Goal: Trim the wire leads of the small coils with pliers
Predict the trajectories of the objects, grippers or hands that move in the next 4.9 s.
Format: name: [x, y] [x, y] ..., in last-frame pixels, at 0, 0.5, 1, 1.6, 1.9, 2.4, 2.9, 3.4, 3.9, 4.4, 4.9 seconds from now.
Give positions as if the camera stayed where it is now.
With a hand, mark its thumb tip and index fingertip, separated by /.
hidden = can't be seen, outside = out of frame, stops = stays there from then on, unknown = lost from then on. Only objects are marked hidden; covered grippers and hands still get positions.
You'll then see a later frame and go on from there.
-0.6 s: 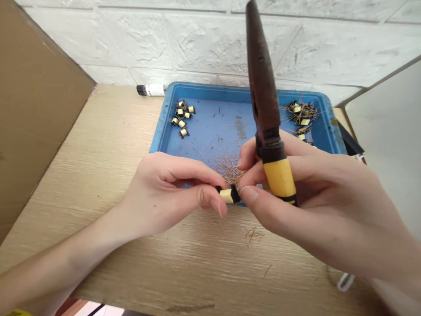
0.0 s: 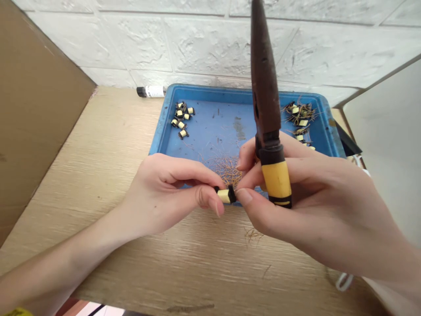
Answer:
long-nose pliers with yellow and black handles: [270, 145] [304, 114] [287, 130] [277, 126] [273, 130] [279, 127] [276, 128] [278, 132] [283, 132] [272, 139] [281, 149]
small yellow and black coil: [226, 195] [219, 177] [223, 181] [220, 166] [221, 166] [225, 173] [227, 180] [227, 183] [221, 179] [222, 189] [218, 192]
left hand: [220, 192]/[232, 201] [232, 170]/[234, 194] [228, 167]/[230, 192] [229, 172]/[227, 170] [234, 173]/[229, 171] [239, 186]/[229, 177] [250, 210]/[235, 177] [239, 196]/[239, 176] [233, 206]/[208, 162] [231, 213]/[220, 191] [245, 214]/[224, 200]
right hand: [237, 187]/[246, 214] [248, 161]/[256, 189] [229, 179]/[232, 201] [241, 160]/[260, 196] [230, 173]/[238, 192] [234, 170]/[244, 191] [234, 173]/[237, 191] [237, 175]/[236, 189] [238, 171]/[255, 203] [230, 180]/[246, 207] [236, 185]/[241, 210]

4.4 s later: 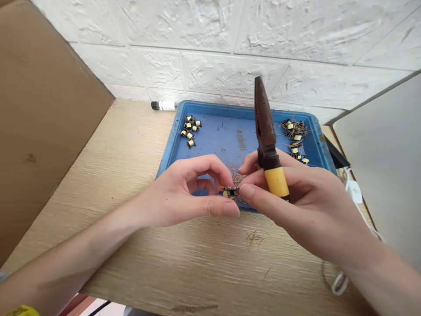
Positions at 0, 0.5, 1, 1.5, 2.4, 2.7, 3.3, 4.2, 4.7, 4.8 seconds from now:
long-nose pliers with yellow and black handles: [269, 153] [276, 161] [289, 193] [279, 201] [277, 202] [278, 203] [282, 212] [291, 195] [287, 198] [288, 198]
small yellow and black coil: [228, 192] [226, 194] [226, 187] [227, 183] [225, 188] [226, 189] [211, 180] [219, 180] [225, 182] [227, 183]
left hand: [235, 213]/[227, 193] [249, 211]/[231, 200] [240, 202]/[230, 193] [244, 193]/[231, 189] [238, 202]/[228, 194] [232, 199]/[229, 197] [219, 179]/[211, 189] [231, 186]/[226, 185] [236, 186]/[246, 182] [236, 187]/[248, 183]
right hand: [236, 184]/[249, 207] [240, 189]/[244, 209] [280, 206]/[297, 232] [279, 207]/[289, 227] [264, 220]/[277, 227] [279, 208]/[284, 223] [285, 213]/[305, 228] [285, 200]/[301, 221] [283, 203]/[298, 220] [282, 203]/[297, 219]

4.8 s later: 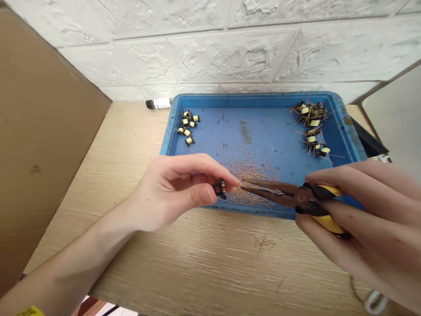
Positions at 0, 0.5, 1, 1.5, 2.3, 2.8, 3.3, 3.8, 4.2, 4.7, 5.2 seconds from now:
long-nose pliers with yellow and black handles: [303, 198] [325, 187] [279, 189] [275, 172] [326, 173] [307, 178] [269, 188] [356, 158] [319, 187] [314, 184] [300, 187]
small yellow and black coil: [220, 189] [227, 192] [238, 221] [241, 228] [247, 214] [250, 229] [241, 231] [244, 224] [248, 226] [247, 225] [247, 231]
left hand: [231, 194]/[246, 189] [239, 206]/[238, 170] [248, 237]/[263, 180] [246, 237]/[238, 224] [253, 227]/[254, 210] [254, 252]/[252, 229] [263, 266]/[245, 238] [263, 249]/[243, 223] [260, 248]/[249, 221] [266, 255]/[244, 222] [249, 251]/[242, 235]
right hand: [295, 205]/[315, 224] [307, 195]/[322, 220] [243, 211]/[239, 227] [250, 210]/[253, 233] [260, 208]/[259, 217] [261, 217]/[268, 247] [260, 230]/[266, 258] [282, 192]/[300, 231] [256, 217]/[256, 230] [254, 223]/[256, 236] [258, 229]/[257, 250]

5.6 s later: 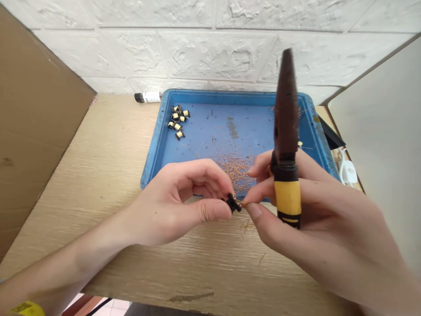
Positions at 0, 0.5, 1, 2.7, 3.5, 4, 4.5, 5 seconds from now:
long-nose pliers with yellow and black handles: [285, 162] [297, 173] [279, 183] [274, 195] [276, 195] [272, 197] [286, 186] [281, 182]
small yellow and black coil: [233, 204] [213, 172] [211, 166] [217, 178] [220, 186] [213, 178] [201, 151] [211, 172]
left hand: [241, 216]/[233, 202] [219, 174]/[222, 171] [218, 169]/[214, 163] [221, 178]/[225, 181] [229, 205]/[226, 194] [237, 191]/[227, 200] [215, 157]/[215, 157] [221, 185]/[226, 177]
right hand: [249, 199]/[245, 214] [290, 188]/[302, 212] [278, 191]/[293, 212] [282, 200]/[291, 227] [279, 203]/[296, 231] [276, 200]/[298, 232] [285, 195]/[307, 220] [280, 192]/[300, 212]

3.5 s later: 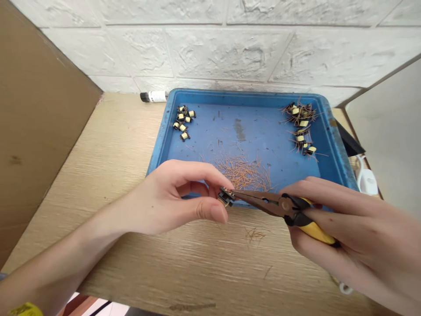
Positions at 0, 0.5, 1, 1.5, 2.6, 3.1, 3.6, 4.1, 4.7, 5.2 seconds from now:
long-nose pliers with yellow and black handles: [287, 206] [283, 209] [299, 197] [292, 193] [294, 166] [286, 167] [281, 167] [280, 166] [320, 149] outside
small yellow and black coil: [226, 197] [219, 190] [208, 161] [218, 181] [211, 160] [212, 163] [166, 100] [194, 114] [195, 112] [197, 111]
left hand: [236, 218]/[233, 205] [247, 207]/[234, 214] [224, 167]/[223, 167] [228, 194]/[234, 188] [215, 164]/[233, 151] [215, 165]/[232, 151] [172, 104]/[175, 110] [191, 110]/[199, 116] [212, 107]/[203, 116] [270, 134]/[261, 137]
right hand: [291, 216]/[308, 247] [288, 214]/[311, 249] [298, 208]/[321, 236] [292, 205]/[312, 227] [290, 178]/[315, 207] [288, 175]/[306, 203] [291, 176]/[300, 200] [293, 177]/[298, 199] [324, 165]/[335, 200] [356, 133]/[367, 138]

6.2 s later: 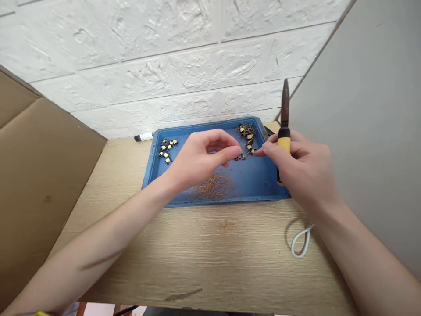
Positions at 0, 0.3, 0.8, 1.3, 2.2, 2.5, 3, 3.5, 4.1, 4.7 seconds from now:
long-nose pliers with yellow and black handles: [284, 128] [243, 150] [207, 146] [201, 147] [205, 147] [205, 151] [205, 151] [210, 142] [208, 143] [205, 148]
small yellow and black coil: [239, 156] [211, 179] [197, 165] [189, 164] [191, 165] [191, 170] [187, 172] [190, 174] [187, 171] [190, 175]
left hand: [246, 150]/[240, 154] [220, 170]/[210, 173] [194, 160]/[193, 154] [185, 162]/[180, 165] [189, 170]/[189, 169] [191, 173]/[191, 170] [186, 172]/[188, 170] [189, 175]/[193, 172] [186, 171]/[188, 169] [189, 175]/[185, 171]
right hand: [263, 144]/[258, 159] [222, 177]/[221, 179] [193, 169]/[198, 176] [188, 167]/[193, 174] [189, 169]/[190, 170] [191, 174]/[188, 173] [193, 172]/[190, 175] [197, 164]/[196, 171] [196, 165]/[193, 172] [194, 171]/[191, 177]

